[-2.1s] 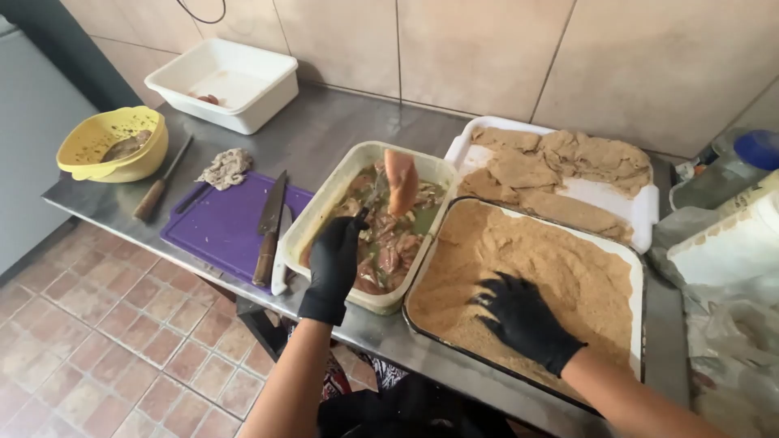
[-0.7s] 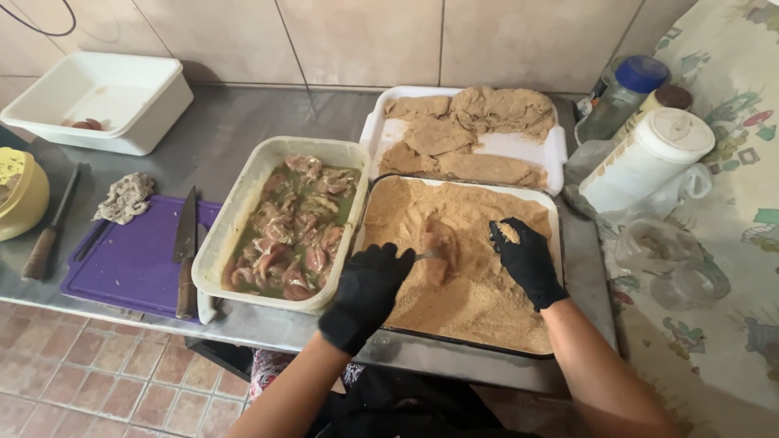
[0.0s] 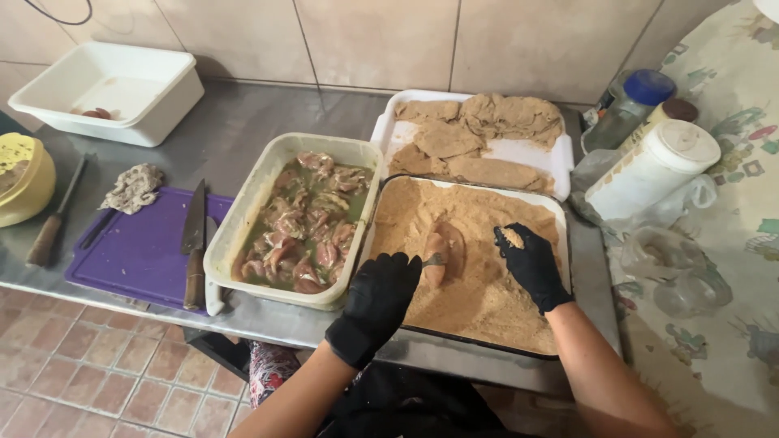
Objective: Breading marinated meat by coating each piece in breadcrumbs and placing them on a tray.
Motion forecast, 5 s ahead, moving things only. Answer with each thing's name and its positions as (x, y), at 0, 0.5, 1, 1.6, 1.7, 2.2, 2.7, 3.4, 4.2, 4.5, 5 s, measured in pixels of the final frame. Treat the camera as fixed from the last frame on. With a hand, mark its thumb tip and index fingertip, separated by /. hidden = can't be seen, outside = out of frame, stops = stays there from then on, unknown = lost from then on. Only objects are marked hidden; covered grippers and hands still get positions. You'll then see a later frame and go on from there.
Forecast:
metal fork: (427, 262) (404, 259) (389, 261) hidden hidden hidden hidden (346, 173) (291, 187) (280, 146) (290, 188)
small slice of meat: hidden hidden hidden hidden hidden hidden hidden (353, 171) (324, 175) (309, 147) (315, 174)
left hand: (403, 272)/(410, 272) (379, 274)/(388, 262) (370, 280)/(376, 265) (286, 243)/(290, 217) (289, 234)/(293, 212) (293, 237)/(297, 217) (276, 230)/(273, 221) (338, 190)/(341, 195) (277, 193)/(289, 198) (260, 171)/(270, 171) (274, 211)/(288, 207)
right hand: (497, 244)/(503, 224) (496, 241)/(502, 221) (482, 236)/(482, 224) (437, 283)/(462, 234) (445, 309)/(464, 254) (404, 249)/(401, 214) (400, 253)/(399, 209) (399, 252)/(400, 208) (397, 253)/(397, 210) (397, 255)/(401, 213) (382, 274)/(377, 230)

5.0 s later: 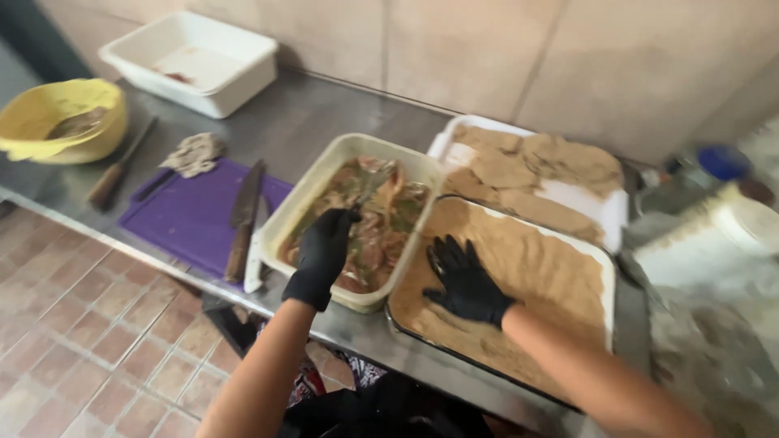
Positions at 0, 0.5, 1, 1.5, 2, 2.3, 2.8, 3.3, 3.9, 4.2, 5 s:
broad slice of meat: hidden (477, 275) (491, 271) (493, 270) (517, 286) (519, 283) (505, 282) (513, 274) (487, 279) (487, 279) (496, 273)
left hand: (345, 212)/(356, 212) (349, 228)/(359, 228) stops
right hand: (426, 295)/(429, 251) (468, 271)/(469, 244) (502, 255)/(521, 225) (461, 291)/(470, 267) (479, 272)/(481, 260) (492, 280)/(498, 250) (502, 247)/(492, 234) (516, 262)/(539, 235) (533, 304)/(552, 280) (498, 251)/(505, 223) (483, 256)/(488, 244)

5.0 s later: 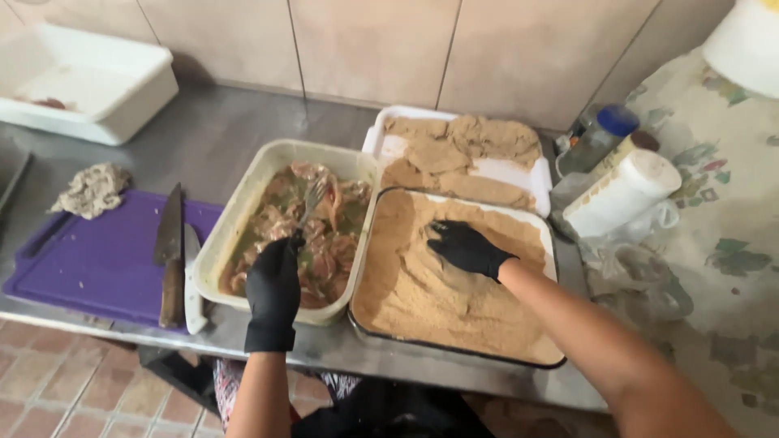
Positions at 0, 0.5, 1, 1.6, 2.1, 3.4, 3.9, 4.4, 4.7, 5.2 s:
broad slice of meat: (444, 255) (444, 237) (433, 252) (431, 254) (431, 262) (436, 264) (453, 256) (460, 262) (457, 260) (439, 257)
right hand: (429, 242)/(431, 229) (434, 217)/(448, 191) (453, 288)/(474, 257) (414, 246)/(412, 221) (416, 257)/(415, 230) (414, 279)/(408, 259) (435, 263)/(449, 231) (481, 229)/(474, 217) (471, 251)/(488, 232) (441, 292)/(443, 256)

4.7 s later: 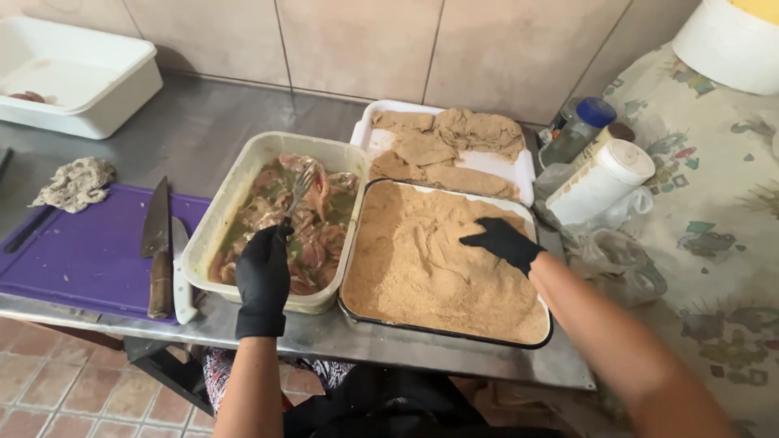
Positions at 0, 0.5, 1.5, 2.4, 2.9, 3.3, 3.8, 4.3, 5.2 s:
broad slice of meat: (443, 249) (425, 246) (416, 247) (426, 254) (447, 255) (458, 251) (466, 240) (452, 242) (457, 240)
right hand: (456, 240)/(473, 222) (427, 279)/(429, 245) (382, 259)/(387, 220) (420, 247)/(434, 222) (454, 273)/(448, 259) (369, 302)/(368, 278) (434, 241)/(441, 214) (416, 247)/(424, 219) (464, 230)/(469, 204)

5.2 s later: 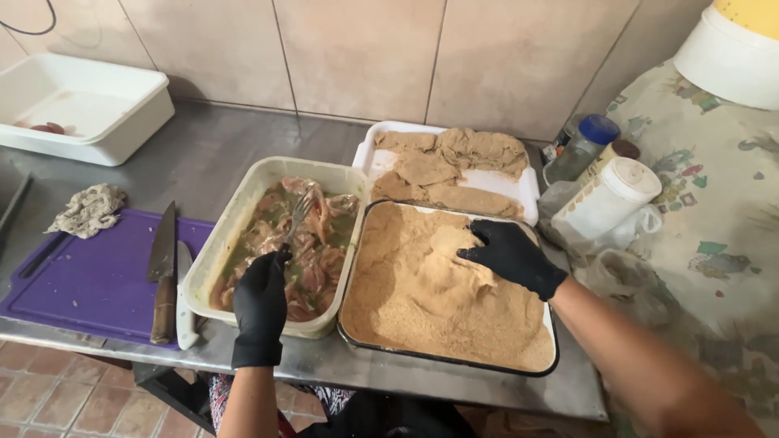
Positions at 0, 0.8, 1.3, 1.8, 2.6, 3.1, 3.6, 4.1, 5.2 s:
metal fork: (293, 227) (290, 210) (289, 210) (310, 211) (429, 278) (443, 276) (318, 228) (305, 219) (307, 222)
broad slice of meat: (454, 264) (415, 135) (425, 163) stops
small slice of meat: (319, 211) (316, 196) (315, 195) (336, 201) (462, 267) (461, 271) (455, 277) (446, 207) (436, 254)
left hand: (279, 256)/(285, 250) (272, 248)/(278, 237) (270, 248)/(276, 237) (293, 246)/(298, 240) (401, 286)/(414, 274) (424, 295)/(429, 281) (314, 242)/(312, 227) (298, 244)/(294, 233) (295, 247)/(294, 237)
right hand: (461, 253)/(466, 226) (423, 125)/(434, 128) (438, 170)/(438, 163) (404, 327)/(398, 285) (483, 240)/(487, 227) (479, 243)/(481, 235) (449, 259)/(450, 240) (447, 208)/(455, 186) (405, 256)/(417, 225)

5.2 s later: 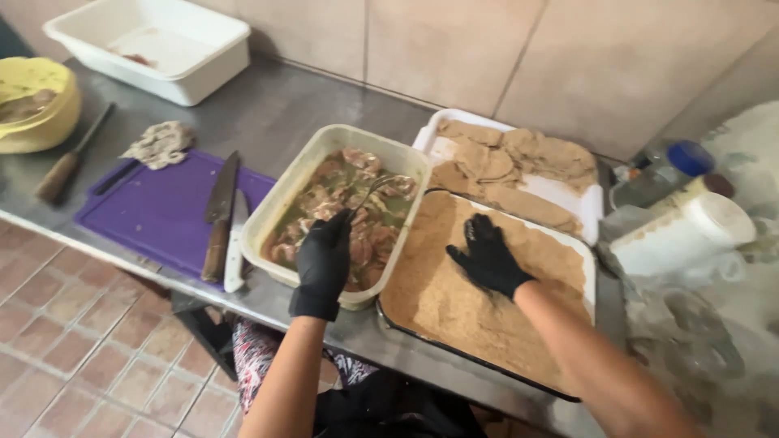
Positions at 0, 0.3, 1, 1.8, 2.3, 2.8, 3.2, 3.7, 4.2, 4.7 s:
metal fork: (364, 198) (360, 192) (361, 185) (361, 177) (350, 200) stops
small slice of meat: (482, 255) (474, 277) (482, 273) (472, 284) (485, 256) (495, 247) (476, 274) (474, 278) (471, 286) (479, 292)
fatty strip of meat: hidden hidden hidden (391, 160) (373, 176) (374, 181) stops
left hand: (348, 222)/(348, 211) (345, 217)/(342, 210) (369, 199)/(368, 203) (345, 184)/(351, 197) (333, 218)/(342, 217) (330, 223)/(338, 224) stops
right hand: (450, 251)/(468, 222) (437, 280)/(456, 239) (444, 276)/(461, 233) (432, 284)/(452, 238) (463, 245)/(477, 228) (495, 236)/(505, 202) (485, 316)/(487, 275) (495, 291)/(495, 271) (444, 273)/(456, 234) (450, 286)/(467, 245)

